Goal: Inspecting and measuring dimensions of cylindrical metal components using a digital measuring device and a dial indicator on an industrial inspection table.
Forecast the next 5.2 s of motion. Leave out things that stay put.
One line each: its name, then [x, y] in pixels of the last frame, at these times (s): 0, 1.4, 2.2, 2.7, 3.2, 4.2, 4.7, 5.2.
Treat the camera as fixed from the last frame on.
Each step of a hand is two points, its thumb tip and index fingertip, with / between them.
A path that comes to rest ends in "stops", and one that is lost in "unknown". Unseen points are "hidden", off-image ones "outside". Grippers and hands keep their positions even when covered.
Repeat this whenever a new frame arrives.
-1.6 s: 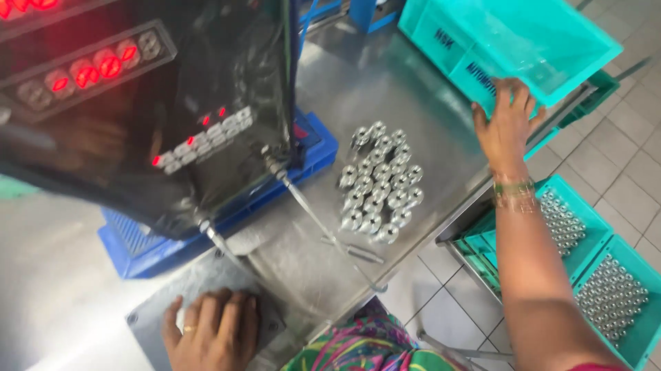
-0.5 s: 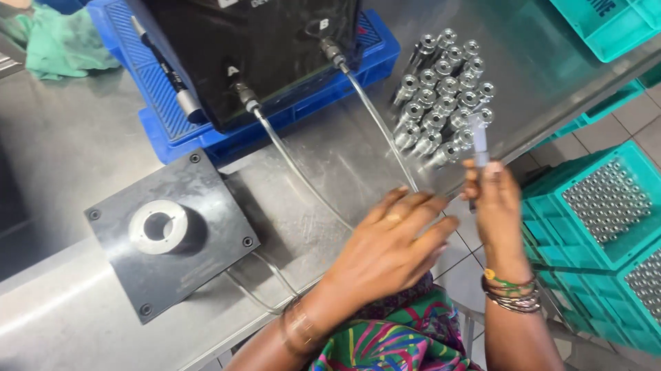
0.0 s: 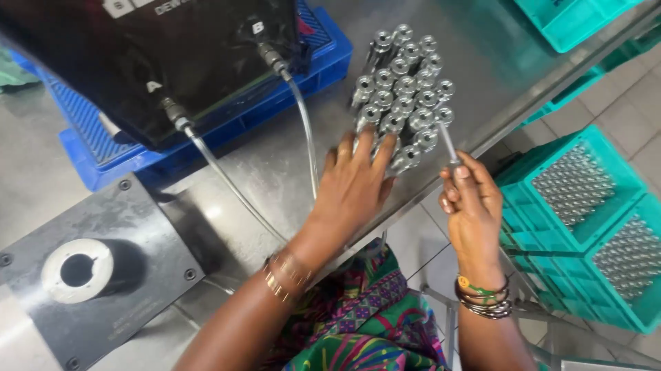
steel plug gauge with knurled handle: [453, 160] [374, 180] [386, 232] [399, 227] [379, 208] [413, 184] [441, 194] [425, 203]
bored steel cylinder: hidden [330, 165] [323, 176] [329, 178] [335, 184] [288, 166] stops
bored steel cylinder: hidden [322, 190] [315, 207] [325, 208] [331, 216] [289, 191] stops
bored steel cylinder: hidden hidden hidden hidden hidden [354, 175] [354, 189] [359, 193]
left hand: [388, 182]/[386, 138] [335, 151]/[349, 157] [327, 158]/[342, 160] [335, 161]/[348, 161] [362, 175]/[357, 172] [373, 200]/[377, 172] [372, 185]/[373, 175] [374, 187]/[380, 176]
right hand: [465, 172]/[459, 156] [381, 193]/[407, 181] [400, 245]/[428, 224] [439, 242]/[425, 215] [373, 206]/[388, 199] [409, 176]/[409, 168] [470, 200]/[455, 192] [442, 208]/[443, 193]

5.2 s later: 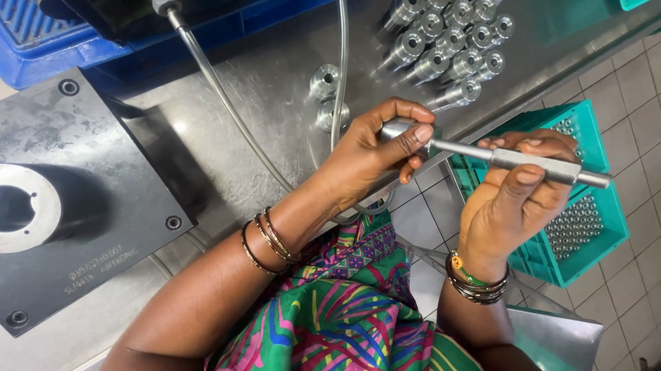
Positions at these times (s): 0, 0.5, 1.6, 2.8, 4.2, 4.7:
steel plug gauge with knurled handle: [522, 163] [486, 140] [514, 113] [522, 139] [469, 138] [511, 93]
bored steel cylinder: [409, 136] [398, 121] hidden [352, 92] stops
bored steel cylinder: [463, 93] [463, 93] [463, 93] [419, 110] [406, 142] [354, 106]
bored steel cylinder: hidden hidden [499, 63] [499, 63] [499, 63] [462, 99]
left hand: [427, 131]/[431, 120] [415, 115]/[410, 102] [366, 133]/[377, 96] [420, 121]/[417, 85] [397, 149]/[400, 121] [412, 156]/[437, 112]
right hand: [529, 173]/[524, 154] [493, 144]/[476, 127] [493, 110]/[500, 103] [535, 150]/[525, 134] [439, 145]/[463, 124] [490, 87]/[488, 90]

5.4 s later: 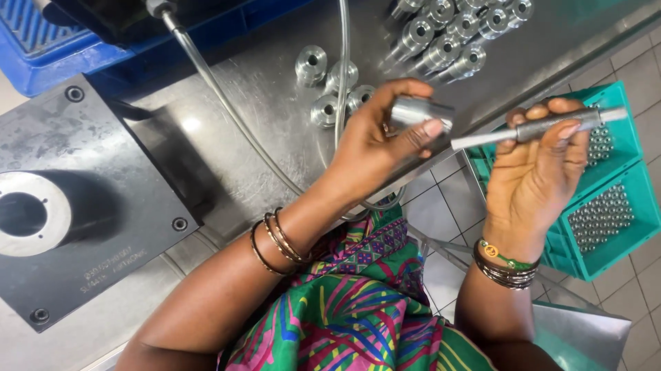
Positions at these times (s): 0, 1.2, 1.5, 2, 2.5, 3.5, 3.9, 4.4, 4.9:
steel plug gauge with knurled handle: [542, 128] [482, 138] [469, 154] [488, 78] [545, 104] [544, 158] [577, 146] [479, 155] [481, 154]
bored steel cylinder: [311, 64] [311, 64] [311, 64] [289, 49] [278, 43] stops
bored steel cylinder: [342, 77] [342, 77] [342, 77] [320, 55] [310, 48] stops
bored steel cylinder: [360, 100] [360, 100] [360, 100] [343, 73] [330, 73] stops
bored steel cylinder: [421, 115] [414, 117] [408, 127] [383, 109] [359, 91] stops
bored steel cylinder: [466, 62] [466, 62] [466, 62] [441, 99] [438, 104] [429, 115] [426, 108] [415, 120] [385, 107]
left hand: [440, 135]/[431, 95] [430, 128]/[425, 88] [437, 142]/[434, 89] [371, 127]/[383, 86] [428, 147]/[453, 106] [419, 108]/[430, 92] [415, 105]/[426, 86] [439, 132]/[429, 79] [404, 147]/[416, 114]
right hand: [570, 127]/[557, 117] [458, 140]/[472, 122] [442, 156]/[449, 137] [470, 78]/[472, 74] [552, 103]/[539, 96] [545, 170]/[580, 151] [615, 164]/[602, 116] [455, 156]/[469, 138] [456, 150]/[469, 131]

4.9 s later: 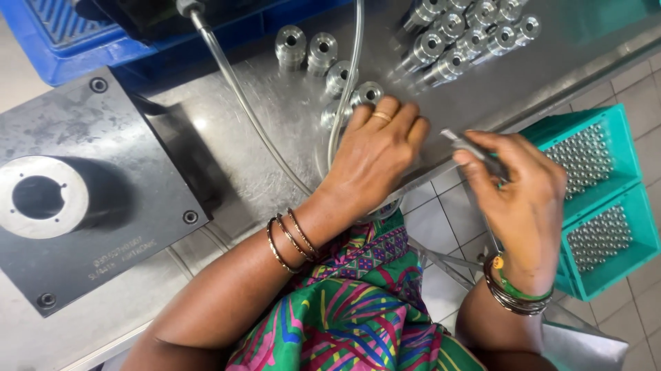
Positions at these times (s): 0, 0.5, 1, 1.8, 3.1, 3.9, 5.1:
steel plug gauge with knurled handle: [483, 158] [495, 147] [526, 156] [600, 152] [487, 167] [535, 170] [530, 171]
bored steel cylinder: [388, 108] [365, 97] hidden hidden hidden hidden hidden
bored steel cylinder: hidden hidden hidden [479, 96] [418, 138] [412, 143] hidden
left hand: [406, 149]/[419, 116] [406, 105]/[340, 27] [446, 132]/[455, 60] [498, 112]/[484, 77] [428, 149]/[430, 117] [425, 73]/[424, 26] [412, 144]/[418, 106]
right hand: [458, 154]/[472, 135] [477, 145]/[490, 128] [512, 155]/[528, 136] [635, 165]/[614, 146] [474, 162]/[484, 143] [499, 163]/[520, 149] [555, 202]/[535, 166]

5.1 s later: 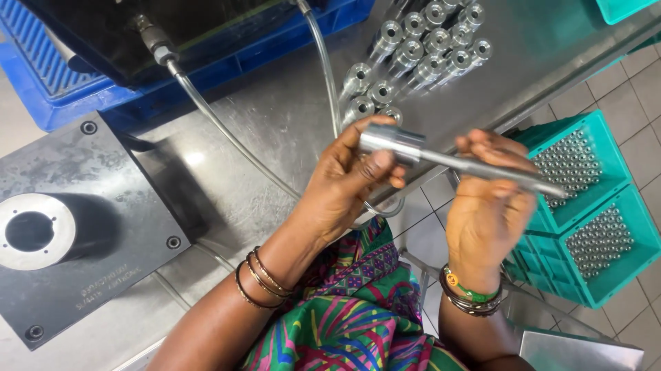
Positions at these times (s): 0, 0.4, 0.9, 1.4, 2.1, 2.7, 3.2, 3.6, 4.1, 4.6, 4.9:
steel plug gauge with knurled handle: [491, 172] [526, 185] [462, 190] [448, 184] [535, 162] [514, 162] [513, 160] [539, 161] [481, 161] [515, 178] [453, 196]
bored steel cylinder: [393, 144] [390, 151] [404, 167] [402, 173] [407, 156] [411, 142] [411, 142] [411, 142] hidden hidden hidden
bored steel cylinder: hidden hidden hidden hidden hidden hidden hidden [412, 54] [371, 153] [370, 147] [367, 144]
bored steel cylinder: hidden hidden hidden hidden hidden hidden hidden [413, 101] [367, 193] [370, 186] [366, 185]
left hand: [389, 156]/[393, 123] [389, 173]/[386, 121] [409, 201]/[403, 145] [411, 206]/[408, 154] [439, 127]/[440, 95] [405, 77]/[413, 26] [409, 68]/[424, 43] [421, 61]/[411, 24] [365, 160]/[371, 130] [365, 160]/[371, 130] [362, 153]/[366, 123]
right hand: [512, 197]/[496, 168] [607, 217]/[538, 181] [425, 195]/[445, 174] [425, 190]/[430, 157] [521, 157]/[521, 143] [513, 150]/[510, 135] [519, 148]/[518, 136] [564, 162]/[551, 149] [505, 169]/[492, 153] [522, 191]/[503, 167] [459, 213]/[451, 188]

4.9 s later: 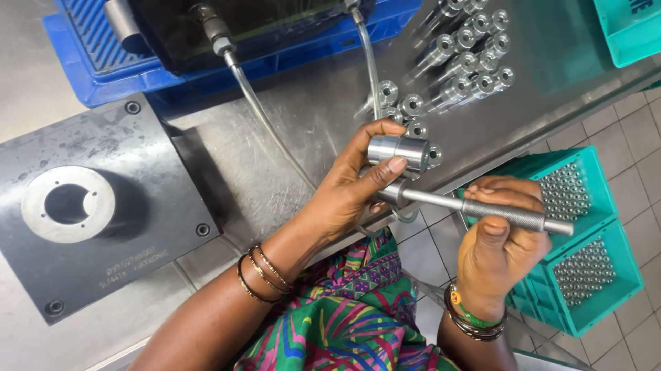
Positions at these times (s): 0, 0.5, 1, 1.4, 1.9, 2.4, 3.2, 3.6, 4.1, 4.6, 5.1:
steel plug gauge with knurled handle: [487, 210] [542, 210] [462, 205] [490, 196] [530, 199] [530, 194] [557, 193] [575, 198] [527, 204] [517, 224] [511, 235]
bored steel cylinder: [399, 153] [401, 155] [401, 160] [455, 158] [444, 158] [444, 158] [444, 158] hidden hidden hidden hidden
bored steel cylinder: [388, 192] [392, 193] [385, 190] [398, 181] [414, 170] [414, 170] hidden hidden hidden hidden hidden
bored steel cylinder: hidden hidden hidden hidden hidden hidden hidden [478, 131] [428, 171] [421, 157] [422, 160]
bored steel cylinder: hidden hidden hidden hidden hidden hidden hidden [465, 170] [417, 207] [406, 194] [411, 198]
left hand: [400, 161]/[402, 133] [403, 168]/[404, 135] [411, 181]/[406, 142] [462, 171]/[460, 129] [406, 68]/[422, 44] [452, 113]/[471, 47] [455, 122]/[471, 111] [494, 129]/[496, 122] [430, 162]/[438, 154] [416, 148]/[426, 136] [419, 153]/[427, 140]
right hand: [496, 226]/[483, 202] [592, 246]/[540, 197] [437, 202]/[459, 183] [465, 201]/[482, 186] [526, 199]/[537, 189] [528, 196]/[537, 184] [536, 188]/[536, 179] [600, 207]/[583, 192] [540, 213]/[540, 195] [540, 244]/[524, 217] [499, 238]/[472, 205]

